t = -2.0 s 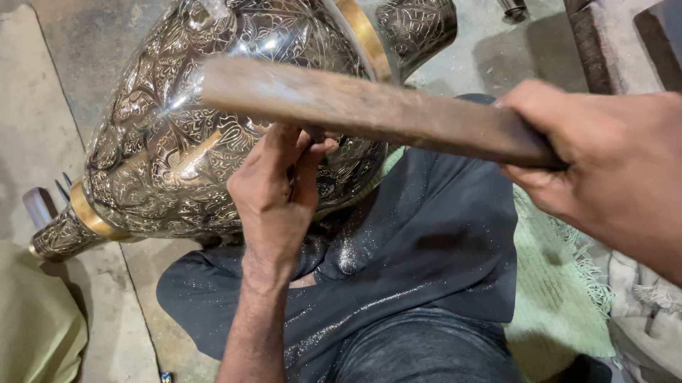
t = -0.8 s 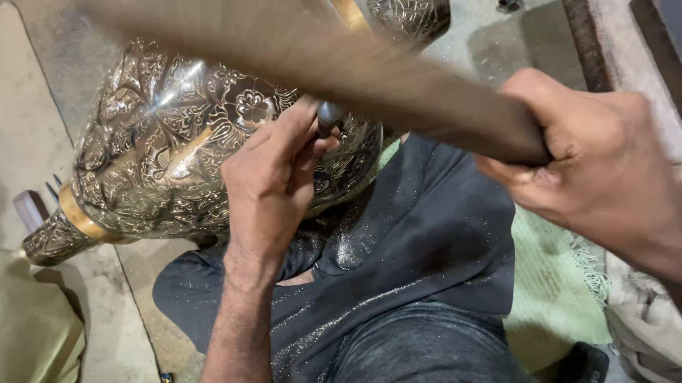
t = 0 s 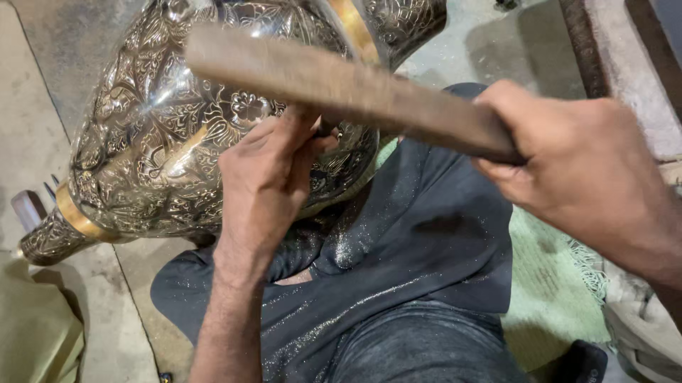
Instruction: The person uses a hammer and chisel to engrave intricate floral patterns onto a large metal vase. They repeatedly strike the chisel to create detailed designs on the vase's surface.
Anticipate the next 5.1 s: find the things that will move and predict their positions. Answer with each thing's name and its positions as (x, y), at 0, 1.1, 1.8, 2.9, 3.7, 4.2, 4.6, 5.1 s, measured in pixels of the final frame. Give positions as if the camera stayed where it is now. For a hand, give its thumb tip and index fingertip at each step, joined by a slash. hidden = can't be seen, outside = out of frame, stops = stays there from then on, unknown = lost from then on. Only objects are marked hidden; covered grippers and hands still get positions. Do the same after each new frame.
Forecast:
wooden mallet stick: (357, 94) (441, 88) (442, 129) (526, 79) (534, 71) (579, 43) (546, 62) (554, 75)
metal chisel: (321, 127) (202, 70) (353, 107) (369, 119) (364, 114) (365, 107) (367, 115) (368, 118)
left hand: (318, 134)/(318, 89) (240, 81)/(209, 53) (346, 140)/(358, 87) (349, 145)/(365, 103) (352, 141)/(360, 101) (346, 139)/(359, 93) (349, 142)/(360, 108) (346, 144)/(363, 103)
right hand: (477, 158)/(495, 129) (469, 186)/(491, 153) (486, 190)/(499, 166) (497, 143)/(512, 130) (490, 143)/(507, 134) (495, 139)/(510, 131) (496, 132)/(512, 126) (504, 142)/(521, 138)

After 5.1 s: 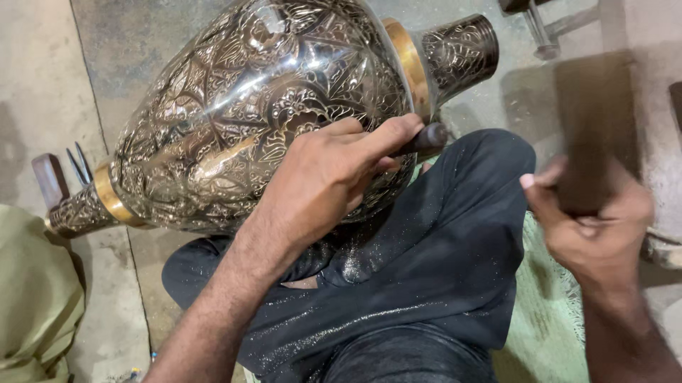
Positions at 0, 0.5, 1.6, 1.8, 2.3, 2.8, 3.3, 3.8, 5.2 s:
wooden mallet stick: (591, 128) (500, 125) (616, 116) (599, 109) (623, 117) (466, 124) (470, 109) (509, 110) (452, 108)
metal chisel: (416, 141) (414, 133) (412, 139) (411, 140) (415, 137) (400, 142) (400, 132) (410, 136) (391, 131)
left hand: (389, 161)/(415, 128) (393, 156)/(414, 118) (390, 164)/(408, 123) (388, 159)/(414, 115) (391, 160)/(407, 121) (387, 153)/(406, 111) (378, 158)/(403, 112) (374, 158)/(408, 117) (363, 154)/(391, 110)
right hand: (532, 180)/(549, 179) (529, 185)/(544, 171) (517, 174)/(533, 175) (515, 172)/(534, 176) (514, 177)/(533, 178) (521, 177)/(531, 162) (509, 170)/(523, 149) (501, 180)/(525, 181) (520, 177)/(533, 159)

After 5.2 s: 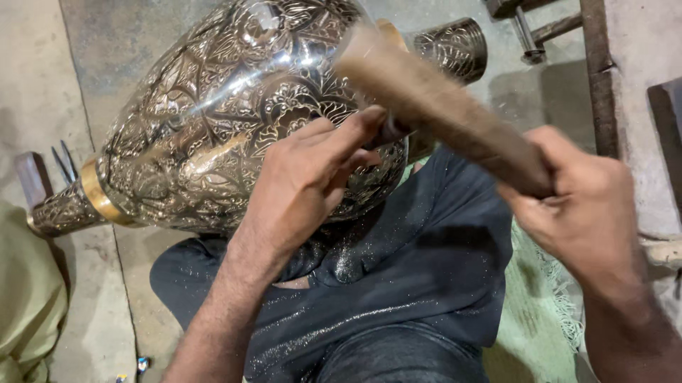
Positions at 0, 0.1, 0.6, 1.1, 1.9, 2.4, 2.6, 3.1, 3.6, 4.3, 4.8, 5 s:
wooden mallet stick: (442, 112) (591, 94) (523, 86) (477, 79) (566, 84) (442, 176) (444, 185) (486, 207) (514, 207) (566, 244) (454, 192) (455, 193)
metal chisel: (384, 133) (388, 125) (375, 132) (369, 130) (373, 136) (428, 152) (424, 171) (429, 185) (426, 188) (422, 189) (280, 59) (220, 85)
left hand: (356, 155)/(384, 112) (360, 156)/(383, 115) (358, 156)/(370, 113) (352, 154)/(364, 113) (359, 163)/(363, 128) (404, 154)/(435, 147) (410, 171)/(446, 163) (404, 176)/(445, 164) (400, 187)/(444, 170) (399, 192)/(440, 176) (288, 107)/(277, 42) (238, 125)/(210, 66)
right hand: (507, 179)/(519, 162) (504, 159)/(519, 150) (514, 149)/(536, 133) (523, 153)/(540, 126) (510, 148)/(517, 142) (435, 246)/(447, 216) (431, 249)/(442, 232) (434, 246)/(451, 238) (446, 242)/(464, 240) (442, 244)/(470, 239) (433, 255)/(447, 233) (436, 264)/(447, 230)

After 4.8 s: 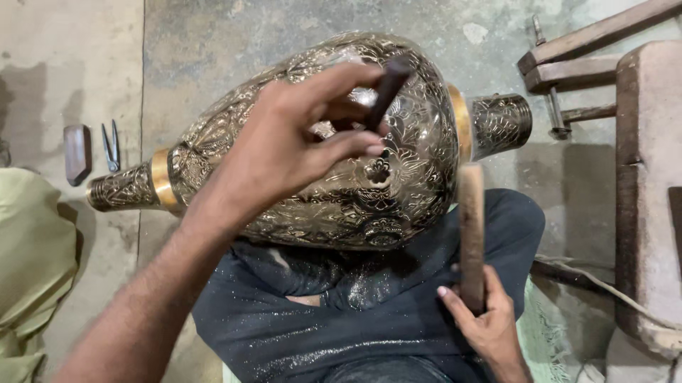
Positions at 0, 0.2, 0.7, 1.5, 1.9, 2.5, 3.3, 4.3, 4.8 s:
wooden mallet stick: (471, 236) (473, 237) (459, 206) (504, 184) (465, 173) (497, 149) (438, 176) (537, 133) (485, 152)
metal chisel: (384, 98) (322, 107) (304, 145) (390, 183) (388, 177) (392, 175) (382, 195) (386, 174) (379, 176)
left hand: (376, 136)/(387, 85) (327, 142)/(318, 91) (315, 178)/(310, 134) (391, 203)/(393, 169) (389, 193)/(391, 169) (387, 190)/(394, 165) (385, 196)/(392, 179) (375, 189)/(392, 162) (381, 190)/(386, 162)
right hand: (444, 292)/(459, 273) (447, 300)/(460, 270) (449, 283)/(444, 244) (566, 252)/(571, 208) (546, 251)/(542, 241) (533, 249)/(550, 228) (534, 220)/(541, 189) (527, 198)/(542, 178) (568, 204)/(575, 183)

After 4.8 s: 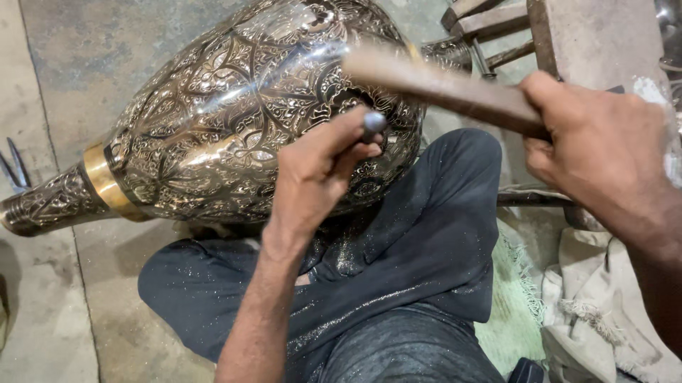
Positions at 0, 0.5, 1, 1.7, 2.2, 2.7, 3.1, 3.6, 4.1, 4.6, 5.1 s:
wooden mallet stick: (453, 93) (489, 126) (471, 160) (578, 187) (487, 156) (556, 179) (579, 193) (474, 170) (478, 181) (471, 131) (460, 169)
metal chisel: (370, 126) (378, 136) (398, 134) (412, 158) (416, 154) (417, 158) (417, 165) (413, 172) (402, 174) (420, 153) (397, 163)
left hand: (371, 141)/(378, 107) (371, 155)/(377, 123) (376, 146)/(414, 129) (381, 156)/(415, 146) (391, 161)/(420, 146) (385, 151)/(423, 140) (384, 154)/(420, 151) (392, 160)/(428, 155) (389, 161)/(431, 157) (392, 154)/(422, 143) (387, 159)/(422, 150)
right hand: (531, 125)/(534, 104) (553, 161)/(545, 134) (484, 228)/(503, 205) (491, 214)/(509, 212) (484, 217)/(503, 192) (489, 206)/(506, 199) (485, 203)/(502, 201) (488, 196)/(504, 179) (503, 189)/(506, 168) (494, 182)/(511, 148) (492, 179)/(509, 168)

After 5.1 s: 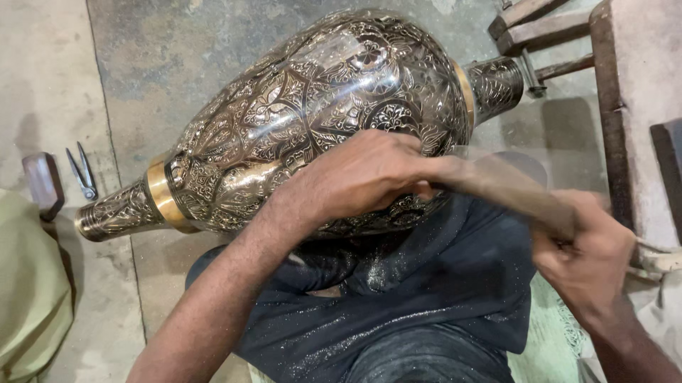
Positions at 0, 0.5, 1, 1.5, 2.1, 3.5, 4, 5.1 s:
wooden mallet stick: (506, 194) (477, 169) (516, 114) (430, 160) (398, 204) (440, 173) (403, 198) (455, 146)
metal chisel: (439, 185) (286, 159) (376, 172) (369, 201) hidden hidden hidden (368, 196)
left hand: (429, 179)/(467, 173) (321, 161)/(291, 143) (393, 173)/(374, 149) (384, 177)/(369, 168) (392, 182)/(375, 172) (411, 185)/(397, 160) (412, 185)/(392, 163) (372, 176)/(365, 171)
right hand: (542, 207)/(562, 198) (515, 236)/(513, 215) (603, 149)/(595, 109) (575, 148)/(558, 110) (554, 174)/(539, 129) (551, 166)/(519, 119) (583, 162)/(549, 119) (566, 123)/(552, 95)

